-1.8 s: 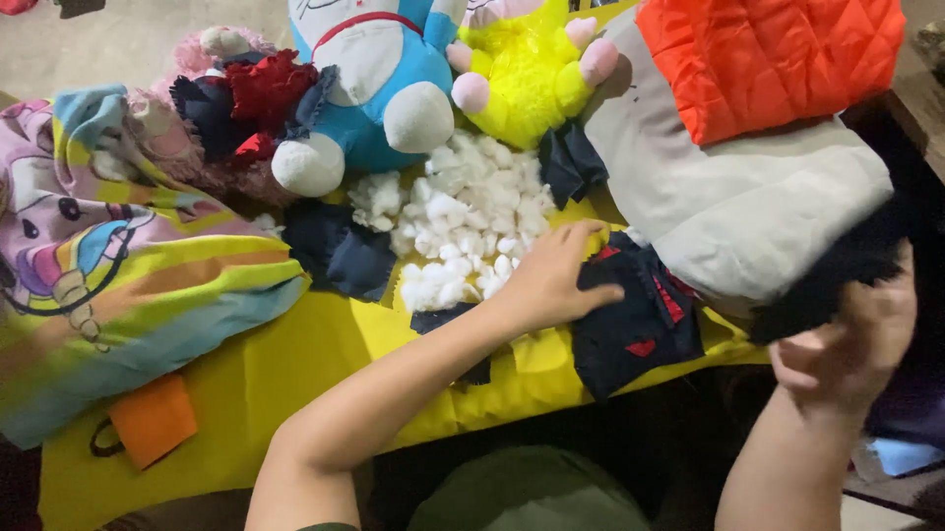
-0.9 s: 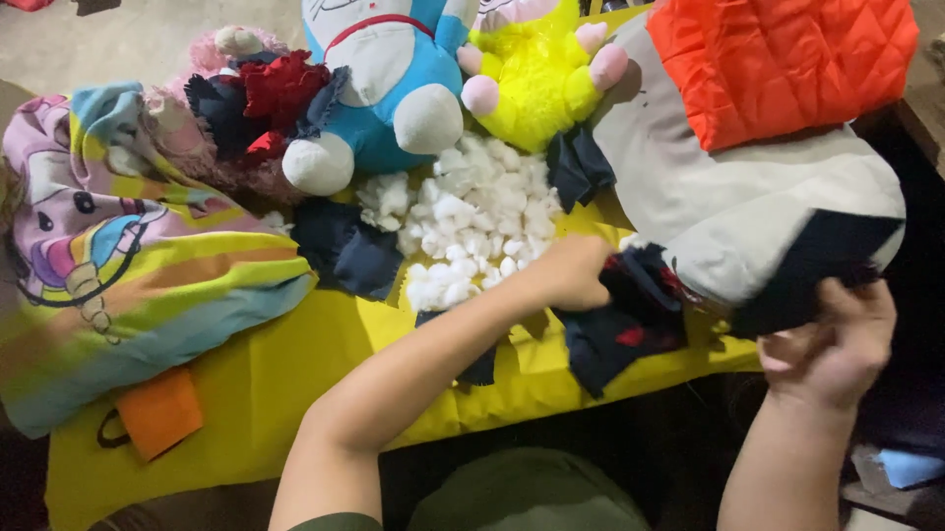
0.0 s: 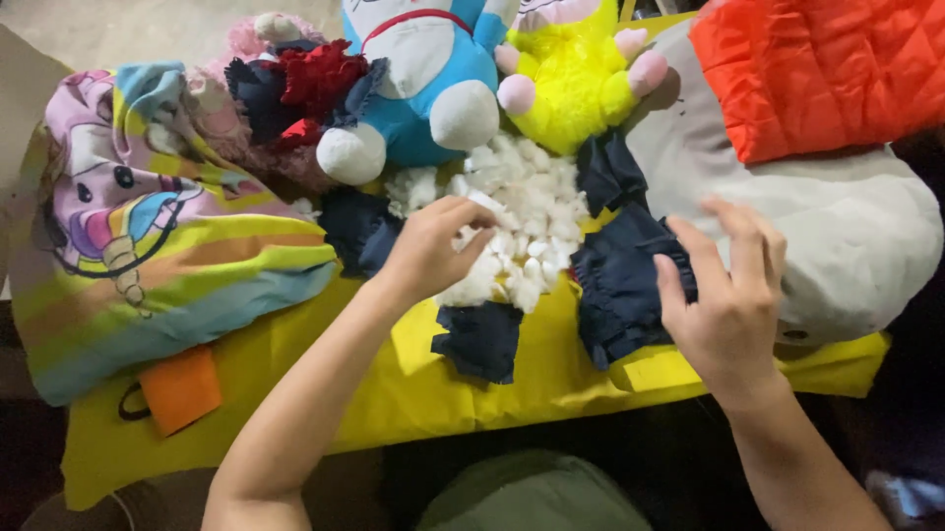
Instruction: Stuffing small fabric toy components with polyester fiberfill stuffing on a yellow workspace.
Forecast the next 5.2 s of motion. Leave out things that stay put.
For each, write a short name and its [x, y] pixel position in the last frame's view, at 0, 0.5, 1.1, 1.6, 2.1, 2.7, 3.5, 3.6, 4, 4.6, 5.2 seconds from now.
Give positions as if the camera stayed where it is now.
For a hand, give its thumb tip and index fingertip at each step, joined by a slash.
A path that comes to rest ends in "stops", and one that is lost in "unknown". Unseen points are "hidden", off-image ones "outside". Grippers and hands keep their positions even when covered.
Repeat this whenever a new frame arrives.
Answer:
small navy fabric pouch: [378, 245] [378, 245] [378, 245] [378, 245] [395, 258] [433, 246] [437, 209] [435, 211] [434, 220] [444, 222] [443, 227]
white fiberfill stuffing: [511, 218] [511, 218] [511, 218] [489, 214] [491, 209] [476, 227] stops
left hand: [492, 234]/[495, 224] [473, 234]/[476, 222] [373, 187]/[381, 196] [362, 186]/[378, 200] [423, 247]/[370, 233] [445, 238]/[446, 231] [442, 214]/[435, 197] [428, 208]/[431, 188] [468, 238]/[424, 179] [460, 237]/[445, 198] [457, 240]/[449, 203]
right hand: [665, 249]/[676, 220] [577, 268]/[578, 234] [522, 178]/[523, 175] [433, 293]/[432, 275] [452, 272]/[448, 257] [436, 262]/[443, 205] [462, 217]/[465, 199] [456, 216]/[472, 213] [461, 213]/[467, 210] [474, 216]/[465, 212] [465, 224]/[461, 219]

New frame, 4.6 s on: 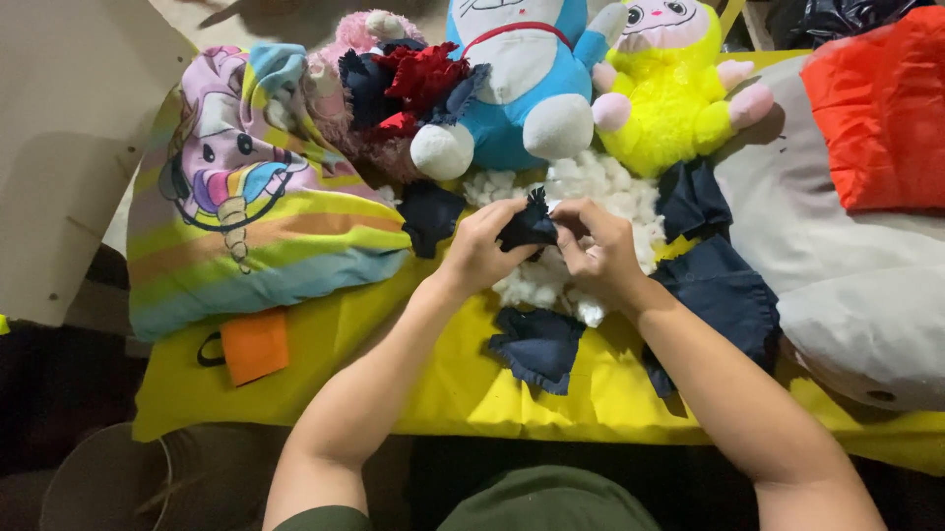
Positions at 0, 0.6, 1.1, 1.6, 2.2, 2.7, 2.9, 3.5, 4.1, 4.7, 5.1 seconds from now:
small navy fabric pouch: [529, 224] [526, 229] [503, 205] [521, 221] [520, 218] [527, 224] [527, 226] [526, 239] [510, 214] [522, 233] [521, 237]
left hand: [535, 242]/[529, 202] [532, 244]/[533, 207] [515, 222]/[499, 178] [529, 236]/[520, 195] [530, 236]/[523, 191] [537, 245]/[536, 196] [532, 245]/[534, 202] [524, 250]/[542, 220] [527, 229]/[519, 193] [544, 249]/[530, 219] [544, 258]/[543, 212]
right hand: [558, 223]/[552, 217] [546, 230]/[545, 224] [600, 193]/[594, 197] [551, 216]/[547, 209] [551, 219]/[547, 219] [548, 226]/[544, 226] [540, 230]/[540, 229] [543, 249]/[545, 248] [590, 210]/[587, 215] [549, 237]/[541, 234] [537, 239]/[542, 239]

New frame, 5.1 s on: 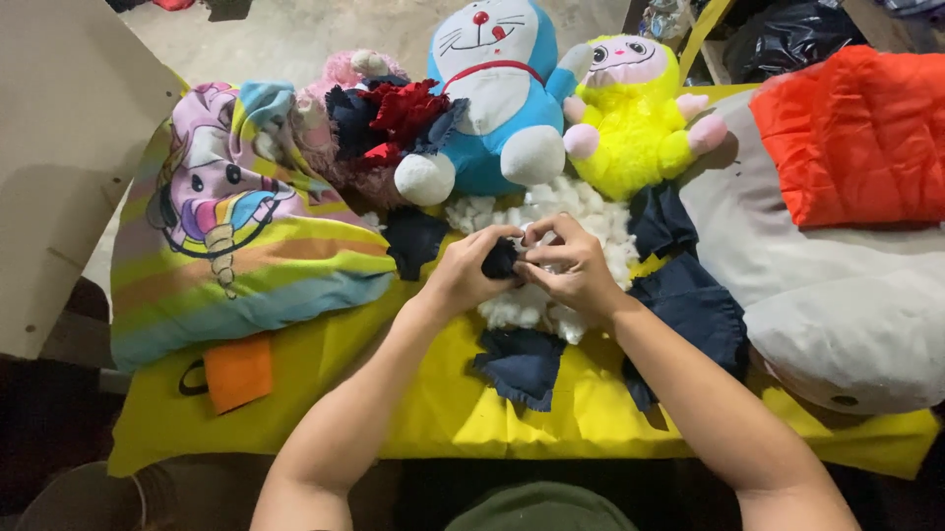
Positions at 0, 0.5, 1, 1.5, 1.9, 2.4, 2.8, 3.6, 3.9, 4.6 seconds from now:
small navy fabric pouch: [501, 258] [509, 269] [519, 275] [506, 250] [498, 254] [486, 242] [495, 250] [501, 264] [499, 266] [500, 249]
left hand: [524, 278]/[522, 234] [528, 280]/[530, 223] [534, 290]/[542, 238] [519, 265]/[517, 218] [513, 252]/[484, 252] [497, 233]/[496, 219] [505, 240]/[495, 232] [518, 260]/[491, 252] [514, 260]/[493, 249] [523, 269]/[507, 215]
right hand: [516, 260]/[521, 259] [514, 279]/[540, 279] [524, 291]/[542, 283] [531, 245]/[532, 246] [579, 224]/[573, 229] [542, 242]/[543, 246] [522, 239]/[523, 231] [524, 254]/[509, 259] [514, 263]/[504, 261] [532, 255]/[510, 258]

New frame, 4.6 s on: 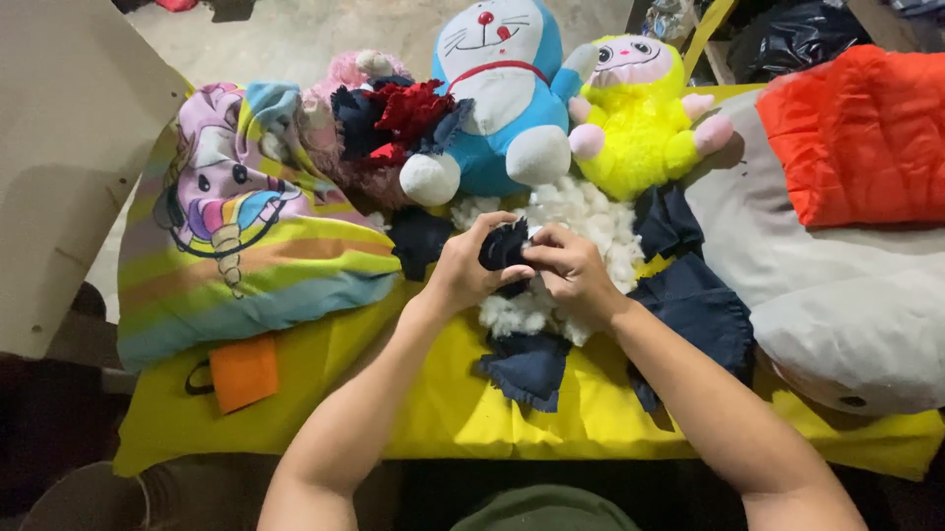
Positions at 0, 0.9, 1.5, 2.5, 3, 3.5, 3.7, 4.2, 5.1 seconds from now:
small navy fabric pouch: [506, 251] [515, 249] [507, 258] [502, 255] [499, 244] [519, 256] [518, 249] [524, 249] [547, 254]
left hand: [529, 270]/[513, 216] [515, 239]/[515, 219] [515, 240]/[511, 238] [494, 221]/[495, 235] [483, 216]/[484, 213] [494, 237]/[518, 227] [482, 217]/[477, 194] [447, 229]/[448, 207] [569, 311]/[540, 297]
right hand: [538, 256]/[516, 260] [541, 253]/[530, 240] [530, 252]/[519, 241] [530, 248]/[528, 248] [531, 256]/[531, 233] [538, 240]/[538, 223] [542, 239]/[542, 226] [548, 239]/[547, 230] [509, 266]/[514, 224]

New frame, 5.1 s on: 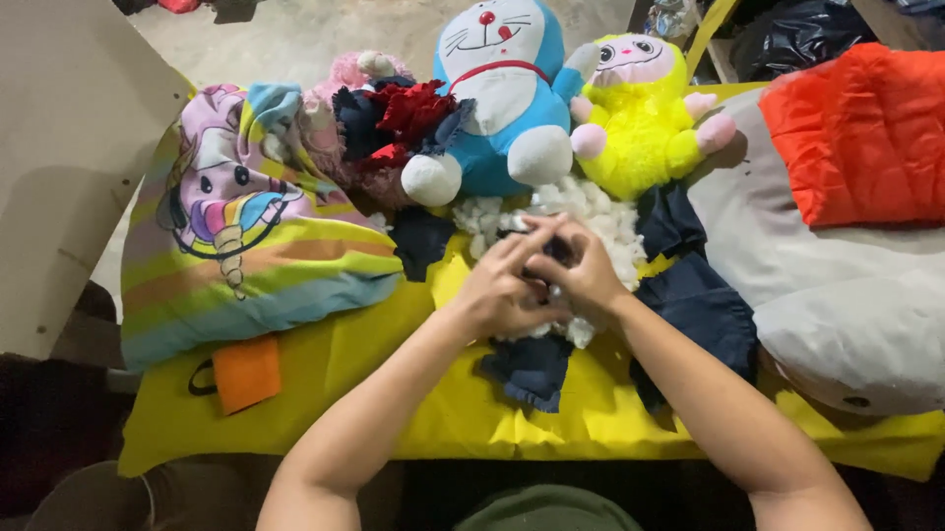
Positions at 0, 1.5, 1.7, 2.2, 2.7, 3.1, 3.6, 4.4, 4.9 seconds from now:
small navy fabric pouch: [549, 254] [545, 263] [542, 264] [539, 267] [537, 261] [531, 258] [531, 258] [533, 267] [525, 239]
left hand: [571, 310]/[543, 297] [533, 252]/[530, 234] [531, 259]/[528, 230] [521, 250]/[523, 245] [518, 241]/[522, 238] [513, 236]/[513, 235] [509, 238]/[510, 240] [519, 244]/[519, 245] [527, 249]/[513, 246]
right hand: [511, 266]/[516, 223] [597, 264]/[586, 223] [699, 228]/[688, 208] [626, 290]/[592, 270] [643, 232]/[619, 224] [620, 208]/[608, 140] [653, 235]/[646, 201] [588, 231]/[569, 220] [538, 268]/[536, 201]

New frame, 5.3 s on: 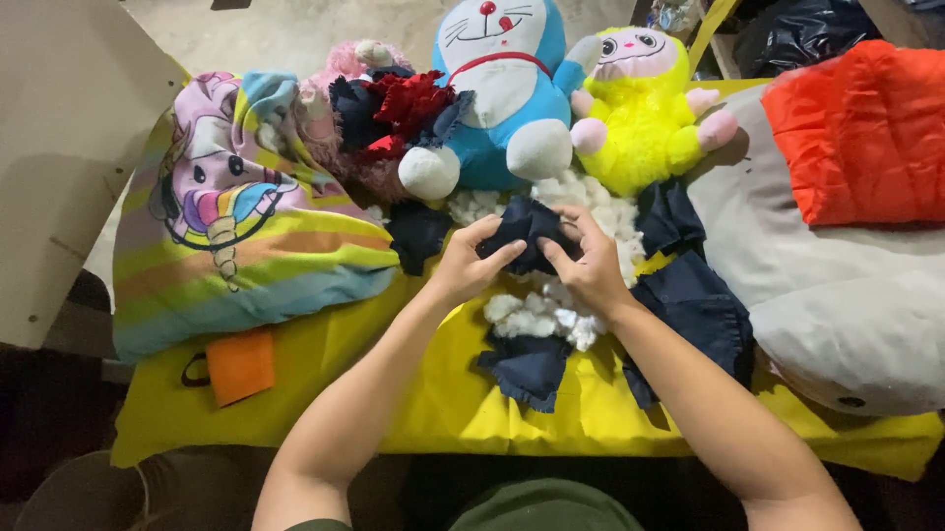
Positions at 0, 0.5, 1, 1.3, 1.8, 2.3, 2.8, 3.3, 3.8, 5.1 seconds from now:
left hand: [527, 240]/[525, 237] [520, 240]/[517, 229] [510, 241]/[504, 241] [511, 236]/[515, 243] [538, 246]/[530, 235] [540, 253]/[534, 232] [539, 260]/[529, 241] [537, 259]/[534, 239] [536, 255]/[533, 241] [522, 239]/[504, 243]
right hand: [536, 241]/[541, 208] [536, 239]/[533, 212] [535, 249]/[550, 239] [532, 242]/[542, 212] [554, 234]/[553, 205] [543, 234]/[546, 227] [541, 236]/[543, 231] [544, 233]/[549, 231] [544, 231]/[546, 227] [531, 238]/[541, 217]

